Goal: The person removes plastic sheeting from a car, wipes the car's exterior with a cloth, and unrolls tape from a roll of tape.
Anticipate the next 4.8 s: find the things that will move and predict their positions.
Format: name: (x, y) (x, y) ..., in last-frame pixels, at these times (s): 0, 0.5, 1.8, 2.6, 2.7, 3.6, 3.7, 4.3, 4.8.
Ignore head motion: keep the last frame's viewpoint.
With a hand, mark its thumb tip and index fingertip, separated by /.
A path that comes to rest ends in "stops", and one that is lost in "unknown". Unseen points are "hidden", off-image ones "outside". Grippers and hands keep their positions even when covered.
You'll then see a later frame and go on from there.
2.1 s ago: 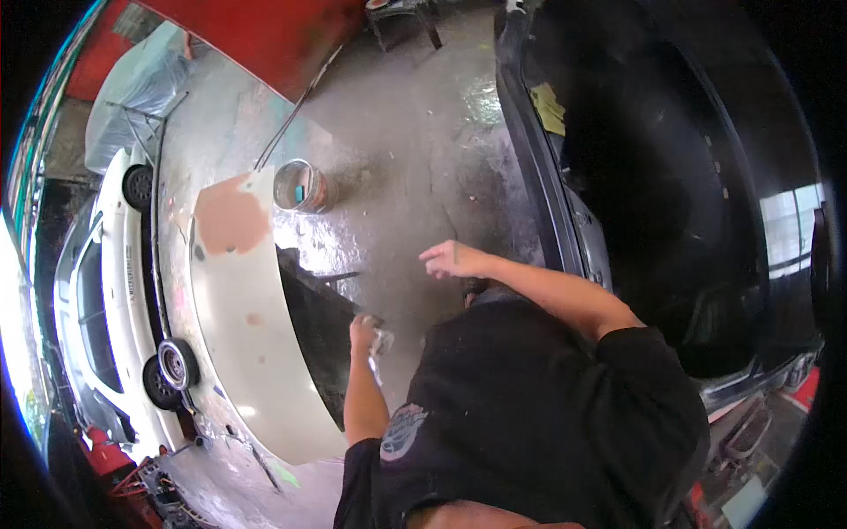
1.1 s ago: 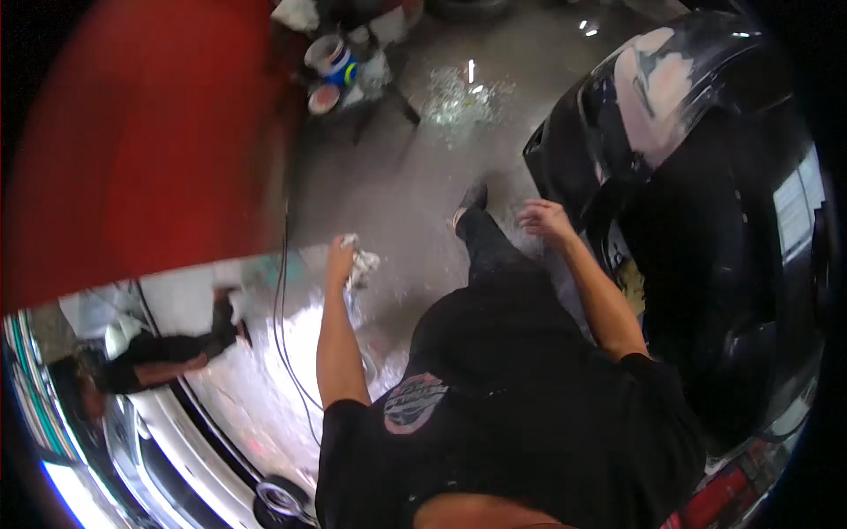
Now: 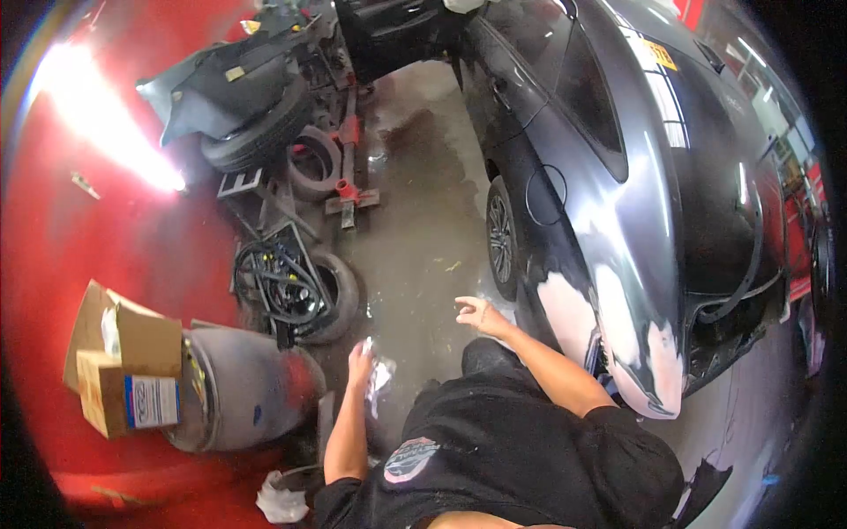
white cloth rag: (377, 374) (429, 201) (427, 15) outside outside hidden hidden outside outside
translucent plastic sheeting: (463, 5) (463, 5) outside outside outside outside outside outside outside
dark gray rear car door: (510, 73) (510, 73) (510, 73) (510, 73) (510, 73) (518, 110) (512, 106) (510, 88) (510, 83)
left hand: (372, 350)/(372, 345) (425, 173)/(422, 172) (431, 12)/(430, 3) (498, 2)/outside outside outside outside outside outside
right hand: (457, 320)/(455, 301) (425, 194)/(430, 169) outside outside outside (500, 129)/(500, 138) (487, 127)/(486, 134) (494, 133)/(496, 141) (504, 129)/(506, 137)

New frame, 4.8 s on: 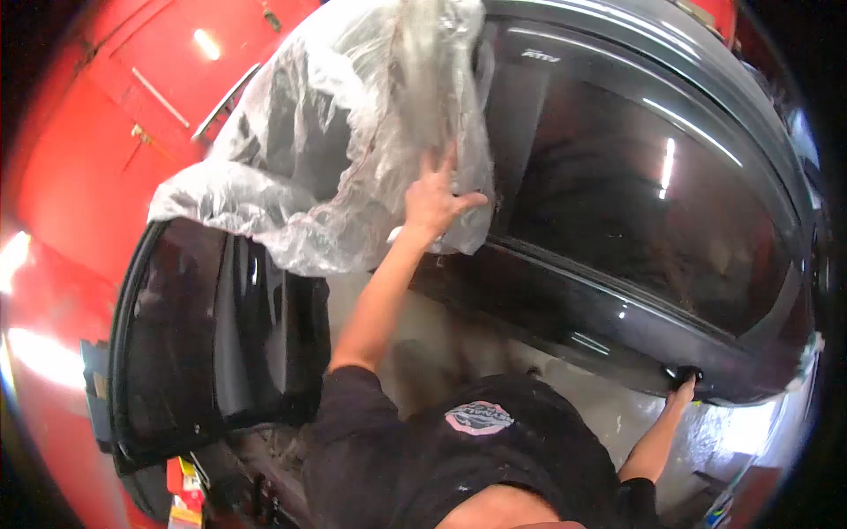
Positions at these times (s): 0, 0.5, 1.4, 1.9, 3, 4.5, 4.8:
white cloth rag: (397, 235) (354, 200) (370, 403) (231, 453) (308, 414) (479, 331) (611, 257)
translucent plastic sheeting: (355, 152) (324, 141) (364, 124) (341, 119) (334, 170) outside outside
dark gray front car door: (218, 337) (218, 337) (218, 337) (218, 337) (267, 305) (350, 181) (350, 181)
dark gray rear car door: (622, 294) (621, 300) (608, 279) stops
left hand: (466, 186)/(445, 151) (376, 153)/(371, 151) (345, 388)/(344, 388) (210, 449)/(191, 459) (289, 411)/(286, 413) (472, 301)/(472, 284) (438, 282)/(429, 251)
right hand: (694, 371)/(688, 368) (695, 376)/(686, 372) (513, 364)/(513, 356) (255, 211)/(239, 206) (374, 234)/(355, 215) (483, 340)/(496, 309) (623, 285)/(638, 252)

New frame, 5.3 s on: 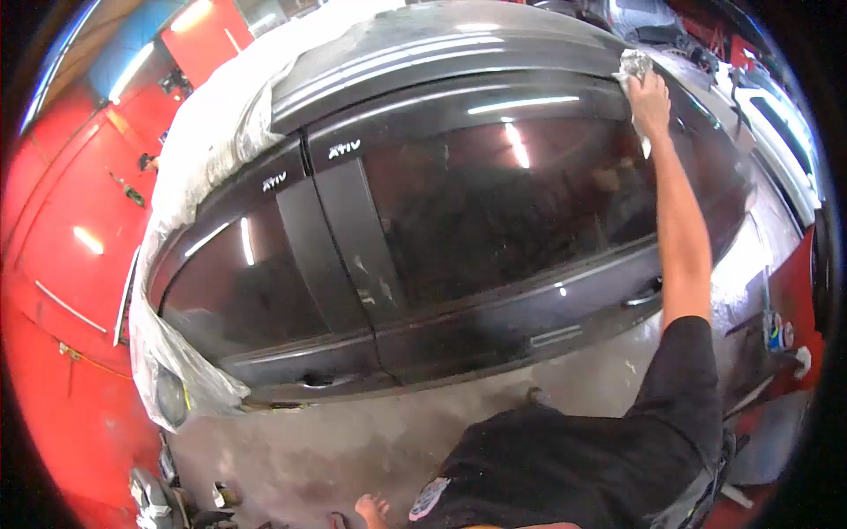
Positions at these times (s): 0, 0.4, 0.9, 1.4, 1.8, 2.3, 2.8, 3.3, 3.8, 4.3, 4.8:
white cloth rag: (634, 79) (404, 63) (597, 53) (361, 103) (641, 85) (633, 84) (614, 61) (506, 95) (507, 143) (366, 211) (462, 285)
left hand: (367, 493)/(367, 490) (357, 365)/(359, 367) (390, 497)/(392, 495) (372, 405)/(371, 402) (351, 382)/(343, 374) (569, 78)/(543, 47) (413, 86)/(388, 62) (279, 228)/(263, 214) (282, 409)/(276, 402) (368, 396)/(369, 388) (393, 433)/(393, 429)
right hand: (632, 84)/(637, 81) (415, 70)/(411, 45) (591, 60)/(593, 50) (355, 123)/(349, 98) (631, 84)/(634, 80) (640, 95)/(640, 78) (603, 72)/(606, 65) (505, 116)/(502, 88) (481, 161)/(500, 131) (343, 213)/(321, 199) (476, 308)/(458, 297)

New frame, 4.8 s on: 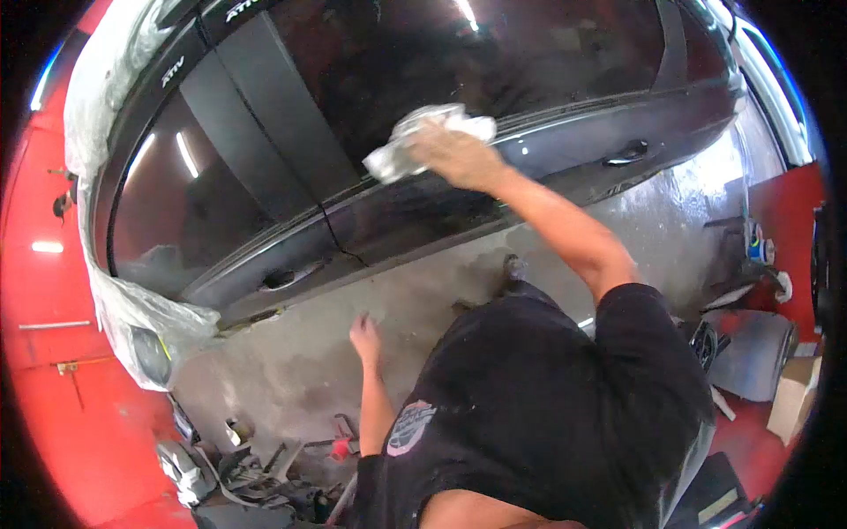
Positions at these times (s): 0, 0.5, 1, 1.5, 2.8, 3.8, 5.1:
white cloth rag: (417, 138) (395, 119) (648, 96) (664, 64) (588, 140) (511, 203) (643, 154)
left hand: (369, 321)/(369, 317) (366, 370)/(367, 368) (390, 355)/(390, 357) (424, 289)/(419, 286) (538, 195)/(537, 185) (488, 205)/(492, 196) (632, 157)/(643, 161)
right hand: (437, 163)/(414, 151) (412, 145)/(405, 119) (616, 101)/(624, 85) (636, 63)/(644, 56) (575, 142)/(580, 127) (502, 249)/(502, 229) (573, 378)/(572, 375)

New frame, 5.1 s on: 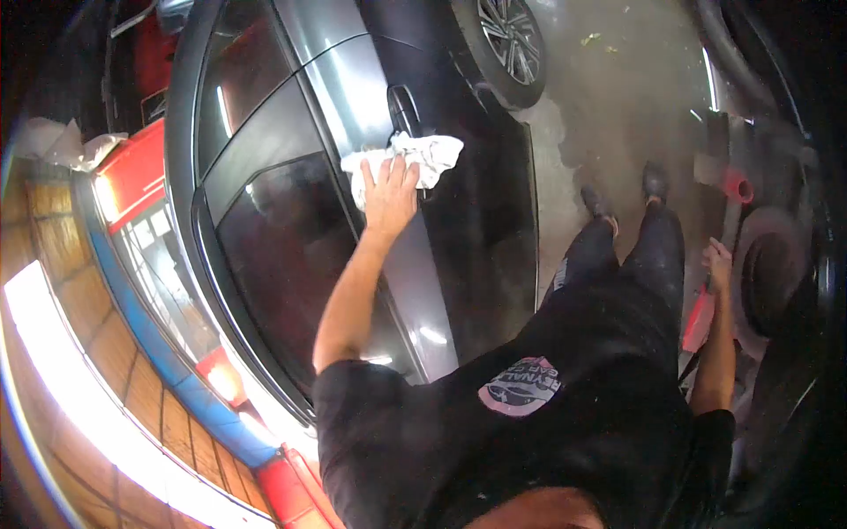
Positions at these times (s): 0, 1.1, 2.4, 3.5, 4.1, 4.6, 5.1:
white cloth rag: (404, 161) (491, 214) (460, 35) (494, 85) (484, 77) (513, 120) (535, 145)
left hand: (409, 184)/(413, 164) (487, 217)/(494, 200) (468, 62)/(463, 53) (483, 108)/(483, 93) (472, 92)/(474, 78) (500, 131)/(499, 121) (535, 165)/(534, 154)
right hand: (711, 244)/(711, 235) (672, 305)/(673, 297) (666, 308)/(666, 303) (655, 298)/(656, 292) (656, 303)/(657, 298) (657, 305)/(658, 300) (655, 283)/(656, 279)

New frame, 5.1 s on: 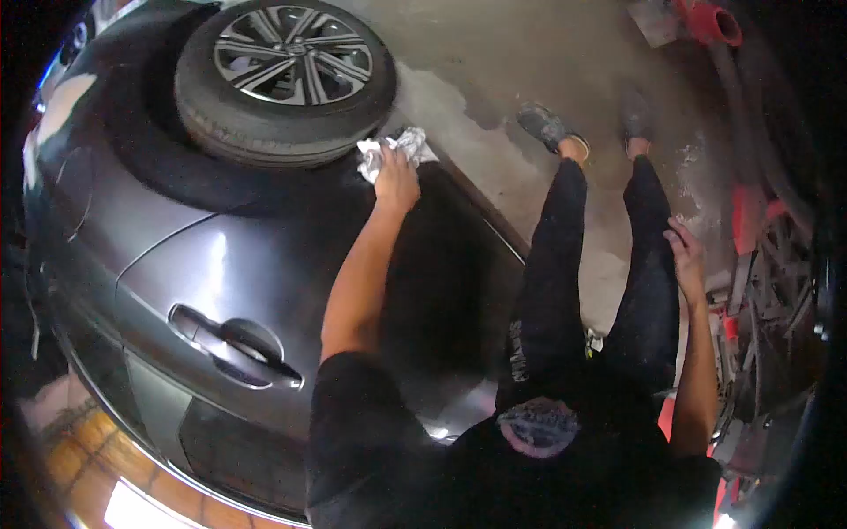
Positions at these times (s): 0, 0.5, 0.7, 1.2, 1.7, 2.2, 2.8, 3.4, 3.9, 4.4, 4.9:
white cloth rag: (396, 153) (426, 247) (258, 179) (371, 377) (194, 505) (187, 487) (191, 491) (201, 494) (287, 525) (127, 437) (294, 526)
left hand: (413, 179)/(405, 163) (427, 271)/(420, 251) (312, 202)/(296, 184) (394, 394)/(390, 381) (205, 498)/(197, 498) (201, 487)/(199, 481) (186, 490)/(191, 482) (203, 493)/(207, 492) (281, 522)/(282, 519) (111, 431)/(111, 430) (291, 521)/(290, 522)
right hand: (675, 233)/(675, 220) (683, 240)/(680, 227) (699, 230)/(694, 217) (715, 200)/(705, 194) (747, 84)/(743, 93) (430, 45)/(429, 38) outside (212, 64)/(211, 62) (268, 4)/outside (257, 45)/(269, 37) (244, 122)/(251, 115)

